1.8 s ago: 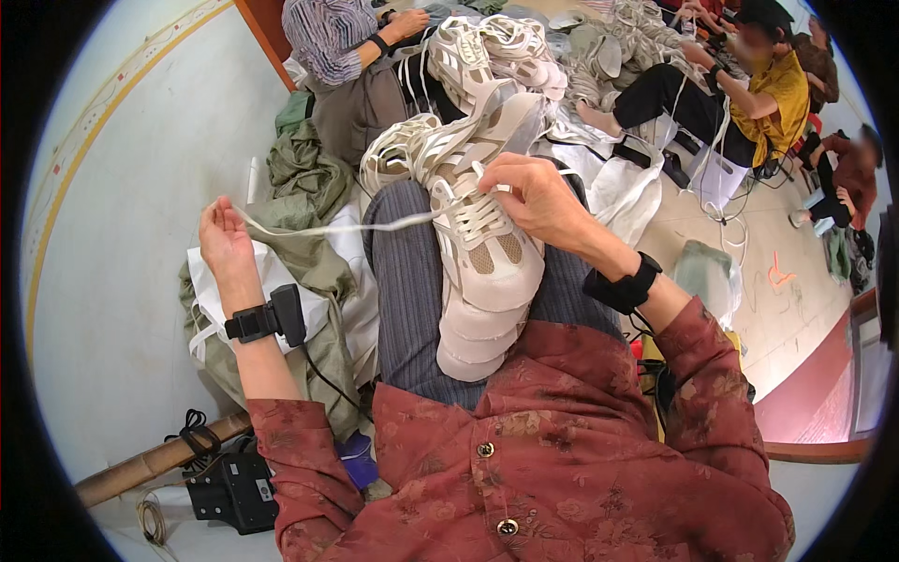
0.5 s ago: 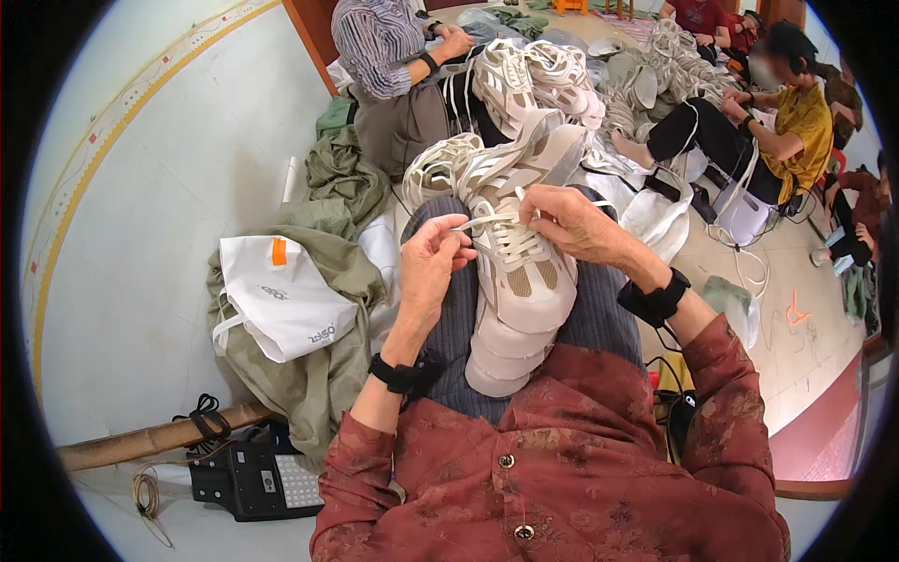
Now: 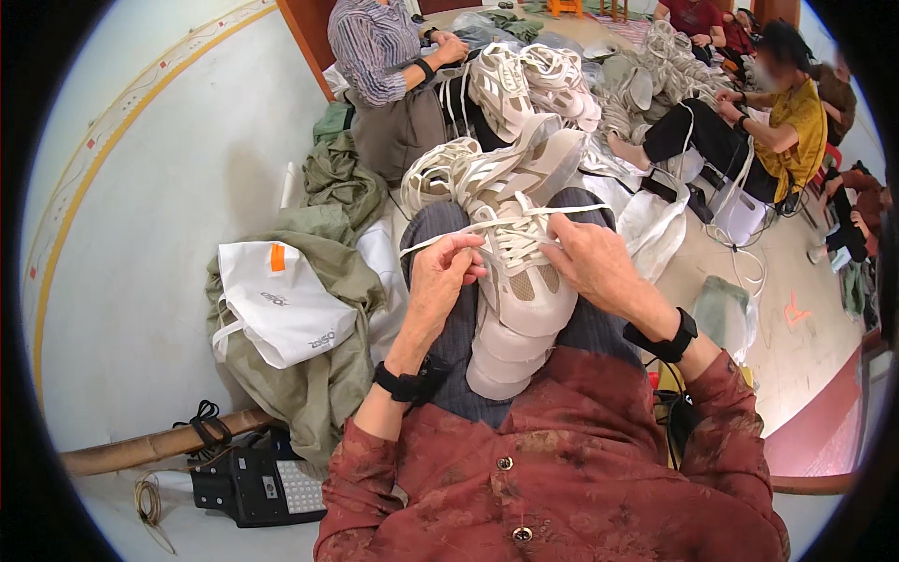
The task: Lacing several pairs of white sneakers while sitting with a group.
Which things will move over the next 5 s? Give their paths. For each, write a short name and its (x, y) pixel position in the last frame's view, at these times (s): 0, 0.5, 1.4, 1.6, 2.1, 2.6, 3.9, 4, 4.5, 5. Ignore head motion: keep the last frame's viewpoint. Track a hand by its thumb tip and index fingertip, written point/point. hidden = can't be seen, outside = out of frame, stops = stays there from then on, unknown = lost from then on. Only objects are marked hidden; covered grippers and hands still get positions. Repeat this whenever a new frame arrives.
left hand: (470, 249)/(483, 242) (475, 252)/(488, 250) (520, 277)/(533, 256) (515, 279)/(529, 259) (518, 276)/(532, 255) (521, 285)/(531, 261) (514, 279)/(529, 257) stops
right hand: (549, 246)/(560, 238) (640, 250)/(643, 250) (542, 208)/(534, 225) (543, 171)/(531, 183) (547, 233)/(556, 229) (545, 223)/(547, 220) (513, 217)/(505, 216) (510, 215)/(505, 212) (586, 130)/(570, 121) (666, 154)/(663, 139)

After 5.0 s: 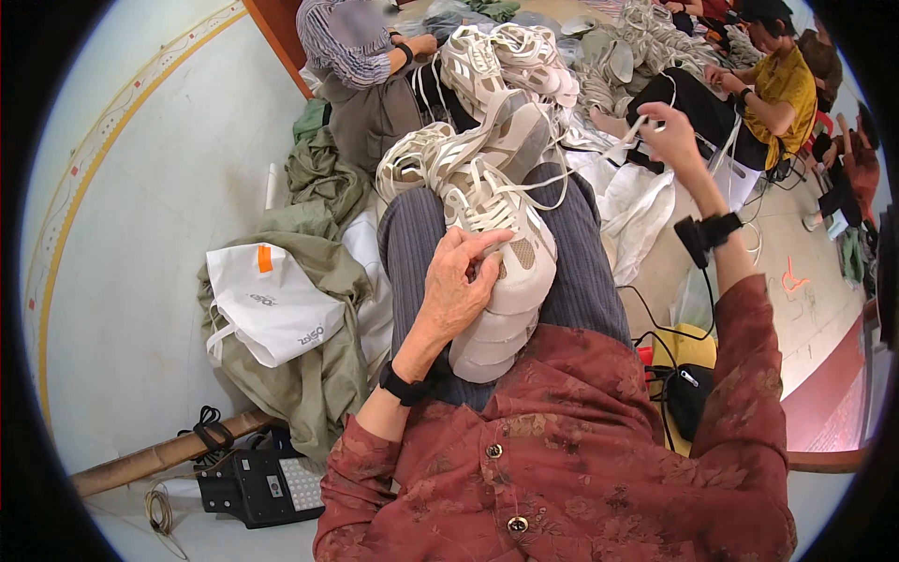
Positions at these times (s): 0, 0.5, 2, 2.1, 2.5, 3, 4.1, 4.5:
flat white shoelace: (494, 205) (483, 213) (485, 216) (484, 216) (478, 220) (495, 214) (482, 221) (491, 214)
right hand: (642, 122)/(639, 107) (490, 213)/(487, 201) (482, 201)/(483, 194) (481, 202)/(482, 196) (493, 217)/(497, 215) (653, 221)/(659, 214) (652, 90)/(634, 94) (574, 185)/(569, 176)

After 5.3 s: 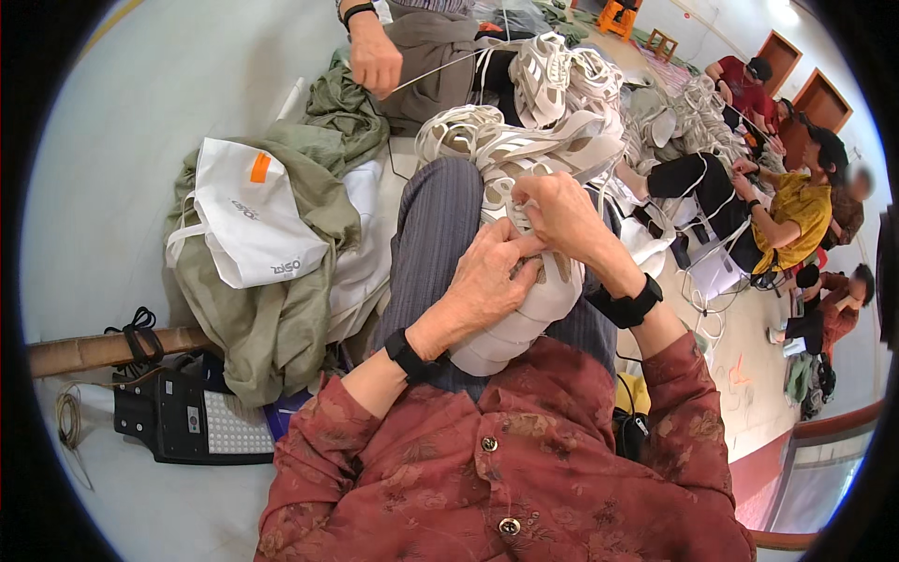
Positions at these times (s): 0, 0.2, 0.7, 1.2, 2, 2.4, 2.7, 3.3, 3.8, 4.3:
left hand: (531, 264)/(543, 245) (530, 265)/(542, 246) (531, 267)/(551, 247) (536, 271)/(555, 251) (543, 271)/(558, 248) (540, 270)/(556, 251) (536, 273)/(557, 255) (530, 271)/(547, 252) (515, 261)/(533, 247) (495, 229)/(507, 250)
right hand: (534, 205)/(525, 198) (533, 207)/(525, 202) (533, 210)/(523, 200) (527, 216)/(518, 209) (534, 215)/(527, 210) (534, 222)/(528, 225) (559, 185)/(548, 183) (525, 215)/(515, 200) (526, 209)/(518, 204) (480, 370)/(472, 366)

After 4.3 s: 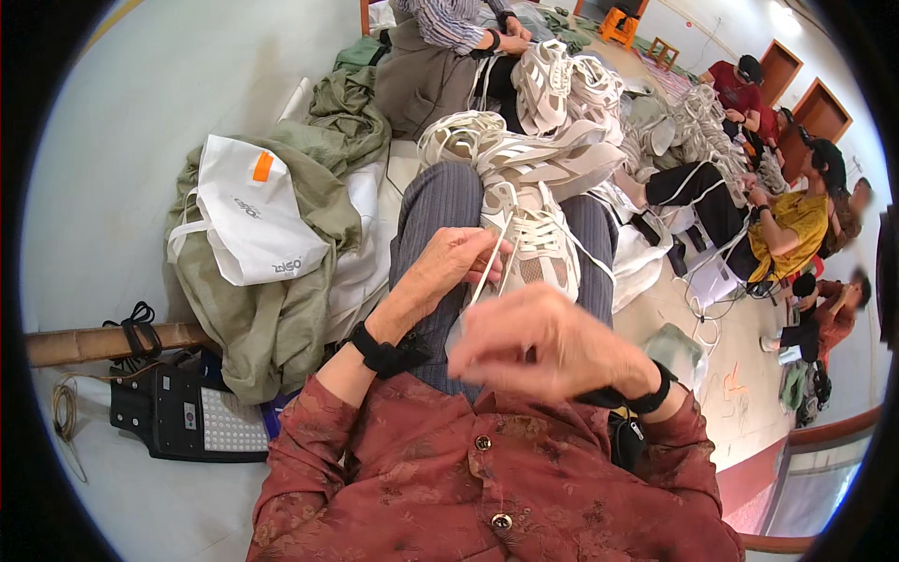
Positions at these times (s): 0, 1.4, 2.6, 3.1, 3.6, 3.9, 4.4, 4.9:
white and beige sneaker upper: (534, 253) (532, 253) (534, 250) (530, 253) (527, 252) (505, 258) stops
flat white shoelace: (528, 232) (533, 233) (533, 219) (525, 220) (513, 221) (491, 210) (490, 210) (496, 220)
left hand: (497, 234)/(508, 254) (514, 253)/(525, 223) (511, 239)/(514, 237) (295, 76)/(299, 68) (396, 196)/(395, 193) (404, 206)/(401, 203) (413, 210)/(417, 212) (421, 219)/(428, 220)
right hand: (480, 372)/(473, 367) (581, 249)/(578, 245) (546, 108)/(540, 104) (569, 144)/(560, 125) (548, 221)/(545, 218) (510, 229)/(509, 224) (508, 221)/(508, 213) (512, 216)/(506, 206)

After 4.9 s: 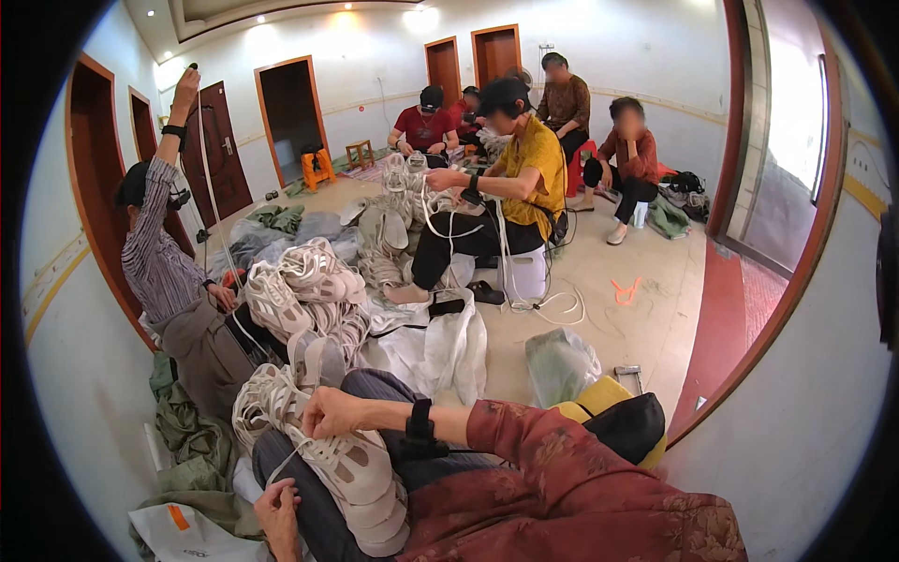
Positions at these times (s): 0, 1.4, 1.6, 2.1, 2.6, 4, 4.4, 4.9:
flat white shoelace: (319, 445) (328, 447) (329, 450) (321, 450) (337, 426) (328, 435) stops
left hand: (282, 485)/(288, 481) (301, 485)/(308, 475) (256, 483)/(270, 474) (174, 498)/(176, 483) (261, 490)/(269, 479) (327, 530)/(339, 530) stops
right hand: (321, 436)/(312, 434) outside (376, 551)/(376, 557) (368, 492)/(363, 493) (411, 389)/(405, 386) (424, 427)/(410, 408) (430, 435)/(413, 416) (426, 429)/(408, 408)

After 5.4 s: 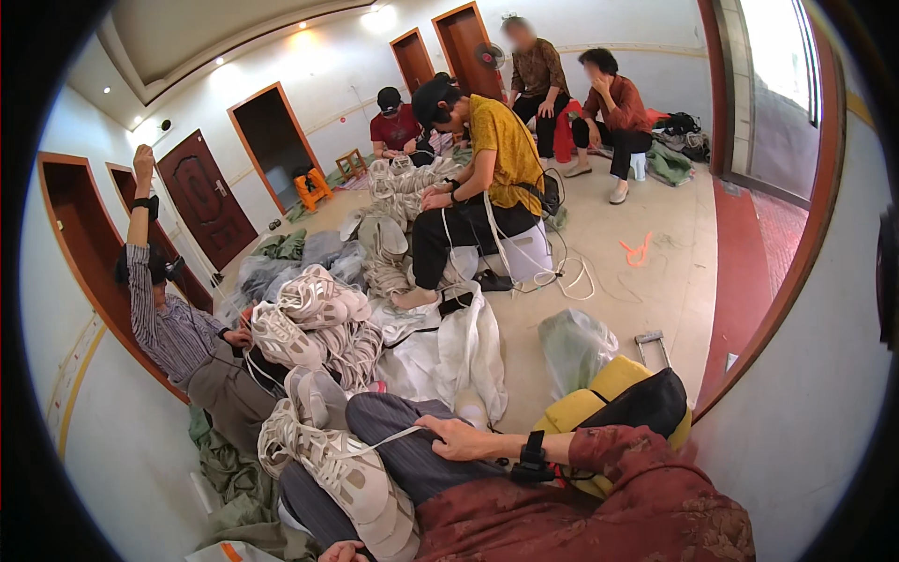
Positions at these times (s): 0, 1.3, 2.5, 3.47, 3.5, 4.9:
white and beige sneaker upper: (348, 475) (348, 475) (356, 470) (327, 479) stops
flat white shoelace: (341, 457) (332, 468) (337, 460) (335, 466) (334, 467) (324, 482)
left hand: (349, 545)/(361, 546) (355, 542)/(370, 544) (358, 542)/(372, 542) (356, 541)/(371, 544) (355, 542)/(370, 543) (319, 501)/(336, 511)
right hand: (433, 442)/(417, 422) (380, 443)/(371, 443) (333, 464)/(327, 467) (336, 541)/(331, 547) (339, 553)/(334, 559) outside

